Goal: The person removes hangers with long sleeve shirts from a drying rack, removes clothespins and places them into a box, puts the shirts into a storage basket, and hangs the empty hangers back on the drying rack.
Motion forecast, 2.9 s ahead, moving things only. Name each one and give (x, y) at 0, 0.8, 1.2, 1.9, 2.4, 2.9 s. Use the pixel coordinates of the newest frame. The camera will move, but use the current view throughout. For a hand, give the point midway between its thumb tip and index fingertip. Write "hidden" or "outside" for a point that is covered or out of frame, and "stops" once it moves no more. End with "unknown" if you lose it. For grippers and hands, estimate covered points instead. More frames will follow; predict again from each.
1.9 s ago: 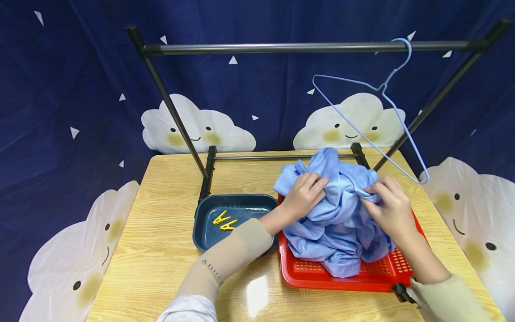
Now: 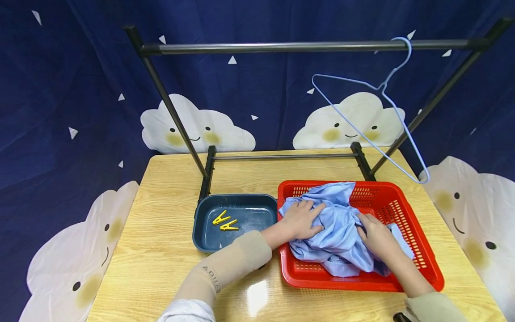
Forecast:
left hand: (326, 215) (326, 221) (320, 214) (315, 218) (320, 223) unknown
right hand: (359, 221) (353, 224) (353, 204) (336, 201) (339, 218) unknown

